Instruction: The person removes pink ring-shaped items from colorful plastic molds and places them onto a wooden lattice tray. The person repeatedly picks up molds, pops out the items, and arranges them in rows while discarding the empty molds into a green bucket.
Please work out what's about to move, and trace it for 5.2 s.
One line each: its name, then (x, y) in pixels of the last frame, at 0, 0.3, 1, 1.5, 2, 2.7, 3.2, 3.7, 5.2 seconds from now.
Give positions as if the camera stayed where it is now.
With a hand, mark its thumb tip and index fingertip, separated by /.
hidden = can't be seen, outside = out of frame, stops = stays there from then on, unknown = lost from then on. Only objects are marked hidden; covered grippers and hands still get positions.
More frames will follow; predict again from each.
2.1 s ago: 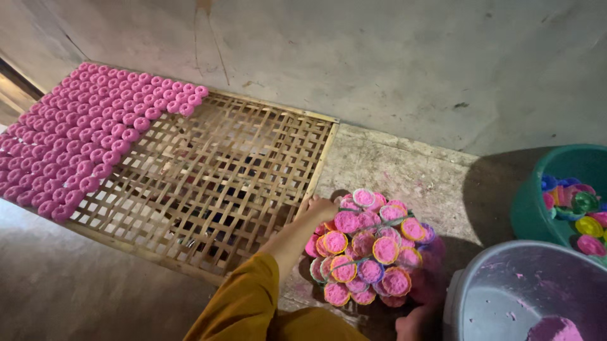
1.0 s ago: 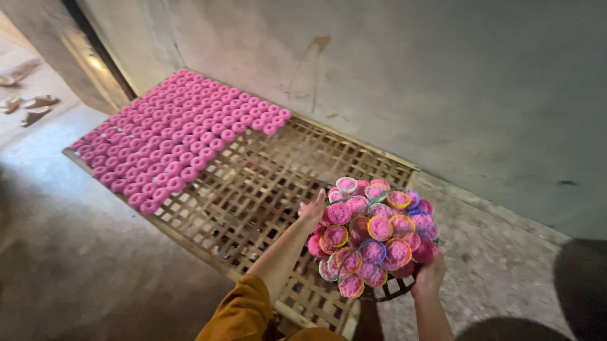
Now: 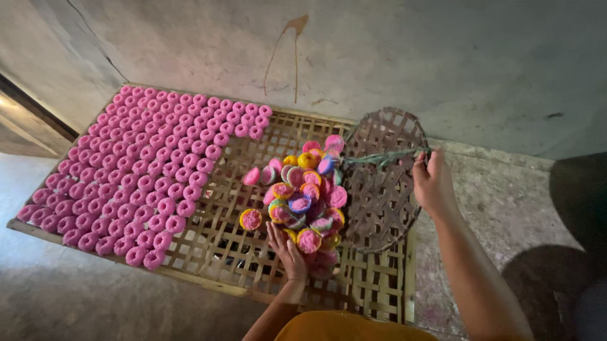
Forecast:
round dark woven basket tray: (381, 180) (398, 157) outside (461, 329) (469, 279) stops
green plastic bucket: outside outside outside outside outside outside (604, 160) (487, 177) (369, 121)
left hand: (287, 234)/(270, 216) (323, 256)/(297, 229) (338, 283)/(326, 246) (333, 260)/(326, 235) (359, 273)/(348, 246) (315, 277)/(302, 252) (330, 263)/(320, 239) (283, 239)/(269, 215) (241, 145)/(237, 136)
right hand: (417, 158)/(424, 164) (444, 158)/(449, 156) outside outside outside outside (578, 217)/(603, 210) (455, 232)/(459, 205) (259, 124)/(260, 109)

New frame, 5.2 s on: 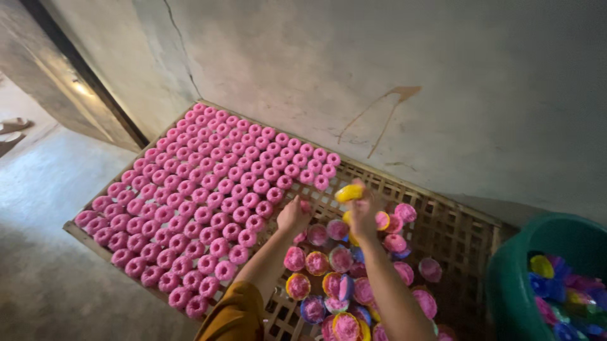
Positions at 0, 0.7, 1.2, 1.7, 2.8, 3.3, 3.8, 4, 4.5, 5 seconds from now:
yellow plastic mold: (349, 193) (342, 217) (366, 237) (554, 302) hidden hidden hidden hidden hidden hidden
pink plastic mold: (303, 206) (291, 203) (352, 236) (592, 275) hidden hidden hidden hidden hidden hidden
mint green plastic mold: hidden hidden hidden hidden (304, 228) (296, 225) (548, 282) (589, 318) hidden hidden
mint green plastic mold: hidden hidden hidden hidden (364, 238) (341, 226) (528, 250) (576, 282) stops
mint green plastic mold: hidden hidden hidden hidden hidden hidden (364, 247) (364, 247) (363, 228) (360, 235)
pink plastic mold: hidden hidden hidden hidden hidden hidden (298, 268) (298, 268) (281, 248) (293, 241)
left hand: (312, 205)/(308, 193) (293, 201)/(299, 189) (336, 242)/(343, 218) (321, 241)/(336, 225) (311, 229)/(317, 214) (299, 224)/(304, 207) (296, 265)/(307, 238) (285, 278)/(294, 249) (283, 250)/(286, 235) (292, 243)/(299, 229)
right hand: (342, 195)/(346, 179) (333, 211)/(348, 195) (357, 234)/(359, 228) (378, 232)/(383, 227) (335, 234)/(333, 222) (341, 221)/(342, 209) (574, 290)/(549, 258) (449, 249)/(455, 241) (348, 236)/(366, 220) (352, 237)/(367, 214)

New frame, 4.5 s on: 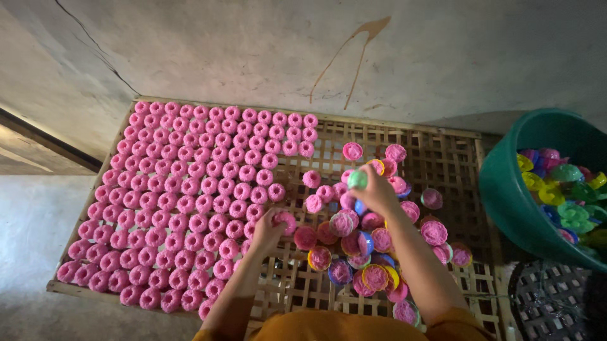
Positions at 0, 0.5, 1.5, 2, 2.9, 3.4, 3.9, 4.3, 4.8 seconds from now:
mint green plastic mold: (358, 179) (355, 185) (387, 208) hidden hidden hidden hidden hidden hidden
pink plastic mold: (284, 223) (294, 213) (375, 208) hidden hidden hidden hidden hidden hidden
mint green plastic mold: hidden hidden hidden hidden (296, 214) (355, 211) (581, 167) hidden hidden
left hand: (285, 224)/(283, 208) (292, 215)/(294, 199) (370, 217)/(373, 188) (338, 231)/(345, 210) (297, 217)/(299, 200) (353, 219)/(349, 188) (306, 254)/(312, 229) (300, 238)/(294, 223) (294, 236)/(292, 220)
right hand: (346, 190)/(358, 170) (348, 190)/(355, 163) (381, 209)/(377, 193) (399, 201)/(396, 185) (369, 197)/(367, 181) (373, 202)/(358, 194) (399, 205)/(396, 193) (340, 229)/(335, 207) (348, 216)/(347, 202)

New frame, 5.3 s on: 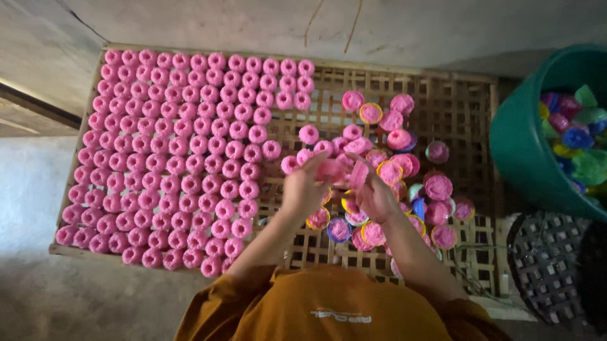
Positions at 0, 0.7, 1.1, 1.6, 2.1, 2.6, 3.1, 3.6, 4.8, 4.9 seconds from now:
yellow plastic mold: hidden hidden (317, 186) (318, 173) (548, 105) hidden hidden hidden hidden hidden
yellow plastic mold: hidden hidden (354, 190) (362, 180) (600, 126) (427, 113) (427, 113) (427, 113) hidden hidden
blue plastic mold: hidden hidden hidden (326, 192) (327, 191) (333, 180) (341, 176) (356, 165) (397, 201) (410, 202)
yellow plastic mold: hidden hidden (318, 220) (318, 220) (318, 220) (318, 220) (312, 203) (306, 189) (389, 198) (399, 199)
left hand: (329, 183)/(326, 153) (318, 200)/(320, 181) (316, 194)/(318, 168) (320, 183)/(320, 160) (329, 212)/(332, 190) (325, 196)/(319, 168) (317, 225)/(324, 212) (306, 194)/(307, 179) (379, 189)/(376, 163) (386, 190)/(380, 164)
right hand: (365, 169)/(350, 154) (352, 198)/(350, 189) (351, 197)/(360, 175) (367, 184)/(364, 168) (597, 133)/(570, 119) (335, 192)/(334, 171) (351, 179)/(346, 166) (366, 159)/(364, 147) (385, 213)/(386, 180) (403, 210)/(398, 181)

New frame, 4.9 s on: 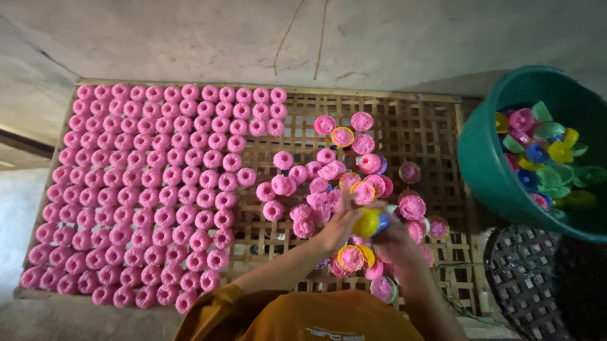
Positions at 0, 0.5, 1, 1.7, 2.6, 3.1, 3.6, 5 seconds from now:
yellow plastic mold: (367, 222) (391, 208) hidden hidden hidden hidden hidden hidden
pink ring-shaped piece: (247, 177) (247, 177) (231, 162) hidden hidden hidden hidden hidden
pink ring-shaped piece: (283, 160) (283, 160) (283, 160) (283, 145) (282, 151) stops
pink ring-shaped piece: hidden hidden hidden (300, 175) (291, 159) (272, 161) (276, 172) (276, 172)
pink ring-shaped piece: hidden (266, 191) (266, 191) (266, 191) (269, 192) (250, 158) (256, 170) (256, 170)
left hand: (358, 212)/(351, 186) (381, 203)/(378, 183) (250, 167)/(251, 159) (255, 138)/(249, 128) (270, 190)/(266, 179) (252, 150)/(247, 137) (277, 195)/(280, 177) (282, 210)/(283, 194)
right hand: (374, 232)/(369, 202) (410, 215)/(402, 189) (353, 141)/(347, 133) (272, 134)/(278, 127) (294, 157)/(295, 152) (271, 156)/(275, 146) (300, 188)/(295, 178) (315, 169)/(309, 162)

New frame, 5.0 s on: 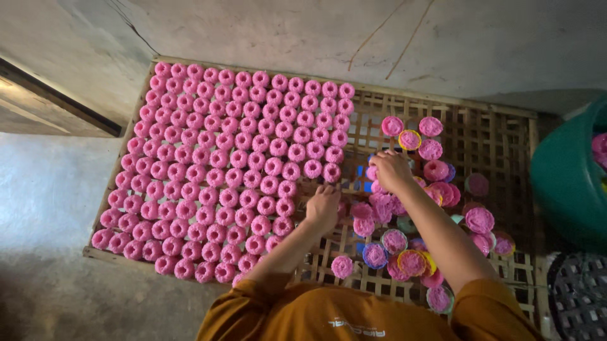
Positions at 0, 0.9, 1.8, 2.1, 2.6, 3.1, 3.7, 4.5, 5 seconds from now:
pink ring-shaped piece: (374, 172) (325, 189) (327, 189) (327, 189) (327, 189) hidden hidden hidden hidden
pink ring-shaped piece: hidden hidden (382, 205) (331, 209) stops
left hand: (337, 205)/(339, 189) (305, 182)/(304, 178) (331, 194)/(335, 192) (308, 211)/(304, 193) (306, 196)/(303, 189) (305, 208)/(303, 197) (301, 205)/(303, 195) (307, 219)/(305, 208) (309, 237)/(319, 225)
right hand: (375, 168)/(369, 161) (326, 183)/(328, 178) (384, 205)/(388, 191) (328, 203)/(333, 193) (327, 198)/(335, 190) (337, 226)/(347, 220) (315, 225)/(319, 216) (326, 222)/(332, 218) (346, 201)/(351, 190)

